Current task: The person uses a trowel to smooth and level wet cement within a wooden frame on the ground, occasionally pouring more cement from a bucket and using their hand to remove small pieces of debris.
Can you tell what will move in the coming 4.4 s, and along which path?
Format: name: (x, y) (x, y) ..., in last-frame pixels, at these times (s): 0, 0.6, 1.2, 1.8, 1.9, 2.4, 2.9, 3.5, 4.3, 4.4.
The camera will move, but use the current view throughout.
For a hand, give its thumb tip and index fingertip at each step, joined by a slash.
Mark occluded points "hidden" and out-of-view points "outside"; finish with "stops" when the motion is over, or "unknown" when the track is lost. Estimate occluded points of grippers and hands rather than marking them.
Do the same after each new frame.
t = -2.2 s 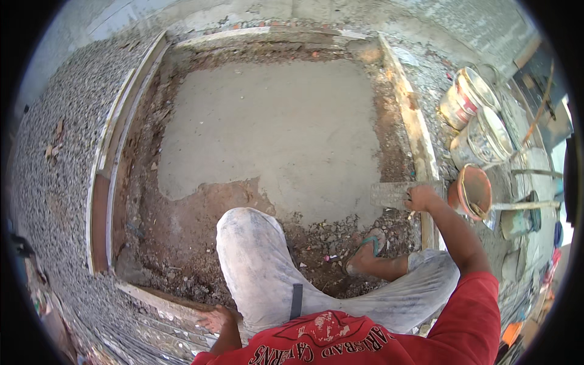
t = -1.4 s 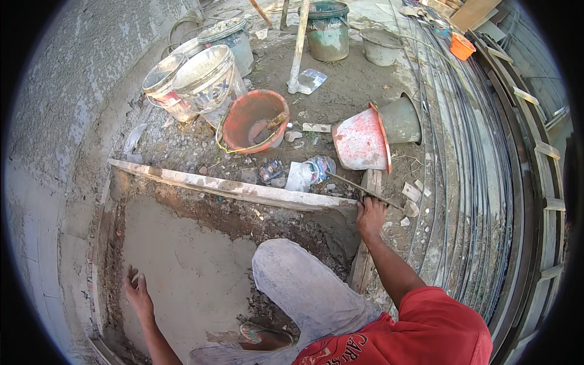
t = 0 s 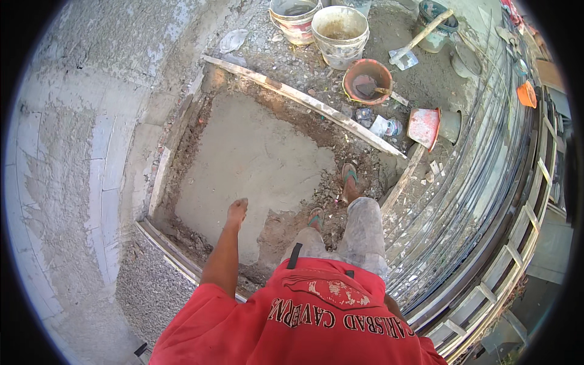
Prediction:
rectangular cement trowel: hidden (413, 297) (456, 301) (482, 253) (495, 242) (527, 201) (546, 164) (542, 111) (515, 98) (506, 98)
gray bucket of wet cement: (465, 61) (465, 61) (465, 61) (465, 61) (465, 61) (465, 61) (465, 61) (485, 83) (467, 255) (466, 265)
left hand: (249, 205)/(249, 206) (300, 252)/(295, 251) (441, 229)/(435, 220) (431, 182)/(423, 183) (461, 154)/(454, 157) (512, 87)/(505, 84) (495, 95)/(485, 89) (505, 91)/(501, 93) (487, 243)/(482, 246) (483, 257)/(480, 259)
right hand: (380, 296)/(382, 294) (408, 302)/(408, 304) (451, 305)/(449, 306) (481, 257)/(483, 257) (497, 250)/(497, 250) (535, 201)/(535, 201) (548, 166)/(547, 169) (541, 119)/(538, 111) (514, 104)/(509, 96) (503, 101)/(497, 93)

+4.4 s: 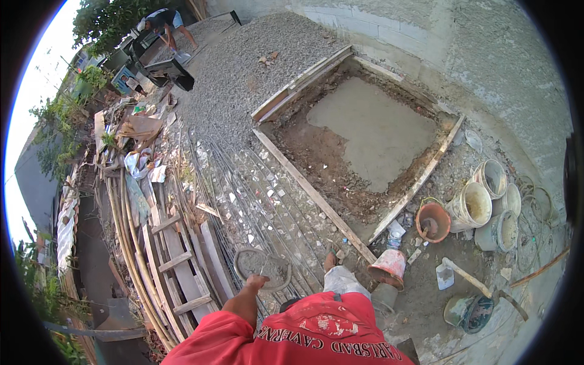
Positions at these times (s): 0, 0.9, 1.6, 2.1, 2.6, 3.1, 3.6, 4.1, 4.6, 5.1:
rectangular cement trowel: (408, 351) (381, 157) (379, 138) (386, 142) (359, 144) (356, 151) (349, 154) (349, 155) stops
gray bucket of wet cement: (263, 269) (265, 224) (266, 149) (318, 132) (334, 148) stops
left hand: (265, 284)/(264, 283) (252, 227)/(252, 230) (266, 151)/(266, 150) (317, 130)/(315, 135) (338, 148)/(337, 150) (292, 153)/(285, 152) (281, 164)/(270, 169) (286, 160)/(278, 166) (285, 160)/(278, 164) (278, 155)/(273, 163)
right hand: (407, 344)/(414, 341) (378, 160)/(388, 157) (377, 140)/(385, 141) (383, 144)/(389, 146) (355, 144)/(360, 149) (350, 151)/(355, 154) (338, 157)/(342, 160) (343, 157)/(348, 159) (348, 162)/(348, 163) (343, 161)/(345, 161)

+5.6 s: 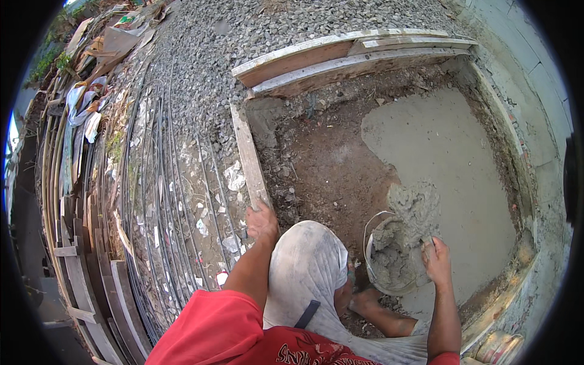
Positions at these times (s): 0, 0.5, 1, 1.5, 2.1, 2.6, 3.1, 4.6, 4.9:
rectangular cement trowel: (423, 228) (415, 201) (428, 267) (404, 263) (410, 269) (422, 258) (429, 205) (413, 275) (416, 270)
right hand: (423, 239)/(424, 247) (409, 217)/(417, 218) (417, 263)/(422, 268) (400, 274)/(405, 271) (402, 283)/(402, 277) (427, 256)/(427, 264) (420, 220)/(425, 221) (413, 271)/(417, 273) (419, 273)/(420, 278)

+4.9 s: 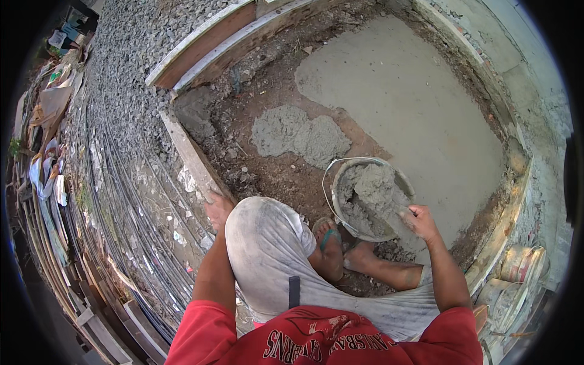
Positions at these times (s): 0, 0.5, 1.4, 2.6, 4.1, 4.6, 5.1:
rectangular cement trowel: (399, 212) (411, 148) hidden (470, 182) (328, 178) (336, 185) (306, 105)
gray bucket of wet cement: (371, 199) (371, 199) (371, 199) (202, 263) (201, 258) stops
left hand: (211, 190)/(208, 202) (208, 189)/(199, 196) (375, 167)/(376, 185) (155, 281)/(166, 284) (205, 157)/(190, 174) (206, 156)/(192, 174) (203, 160)/(190, 177)
right hand: (403, 214)/(406, 219) (404, 169)/(411, 167) (415, 300)/(417, 297) (463, 191)/(469, 190) (332, 173)/(339, 179) (339, 196)/(347, 191) (308, 111)/(315, 107)

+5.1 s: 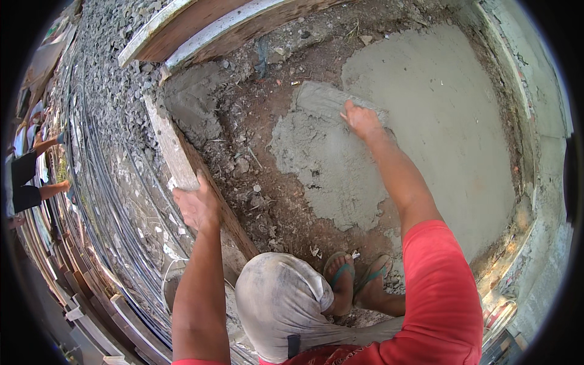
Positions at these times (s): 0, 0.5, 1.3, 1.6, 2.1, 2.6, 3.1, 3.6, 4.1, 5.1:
rectangular cement trowel: (342, 106) (386, 164) (294, 181) (340, 213) (385, 239) (388, 241) (362, 227) (287, 116) (342, 229) (327, 111)
left hand: (199, 173)/(181, 193) (198, 173)/(181, 192) (203, 169)/(185, 189) (200, 168)/(181, 188) (310, 199)/(308, 191) (298, 192)/(299, 188) (174, 135)/(162, 135) (171, 150)/(161, 149) (172, 147)/(164, 147) (171, 147)/(163, 145)
right hand: (343, 114)/(353, 111) (384, 162)/(397, 162) (295, 191)/(308, 189) (343, 222)/(354, 216) (384, 242)/(394, 240) (387, 245)/(396, 242) (362, 236)/(372, 233) (286, 123)/(297, 117) (342, 233)/(353, 228) (327, 119)/(336, 114)

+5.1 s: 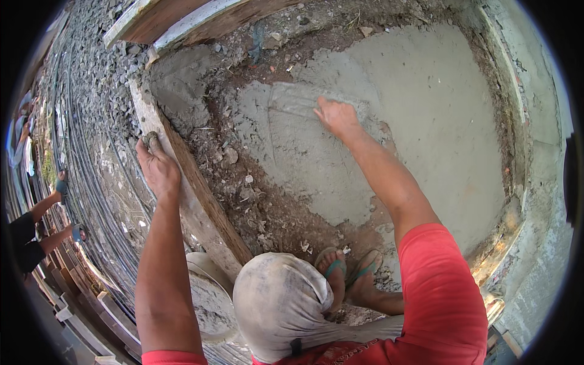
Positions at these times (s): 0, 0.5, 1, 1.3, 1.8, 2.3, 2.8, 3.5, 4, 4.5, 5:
rectangular cement trowel: (319, 103) (367, 117) (387, 94) (303, 113) (357, 210) (358, 211) (355, 211) (351, 202) (387, 94) (355, 101) (370, 194)
left hand: (154, 138)/(146, 136) (151, 140)/(141, 139) (149, 144)/(139, 142) (151, 141)/(141, 140) (137, 152)/(128, 158) (334, 60)/(330, 53) (351, 54)/(348, 45) (165, 151)/(142, 170) (172, 147)/(152, 165) (169, 146)/(146, 168) (170, 139)/(144, 161)
right hand: (319, 112)/(328, 107) (370, 121)/(380, 118) (390, 90)/(395, 95) (303, 111)/(312, 114) (356, 218)/(362, 212) (353, 216)/(360, 213) (350, 217)/(359, 213) (350, 209)/(359, 206) (389, 92)/(396, 95) (359, 93)/(363, 89) (373, 197)/(380, 191)

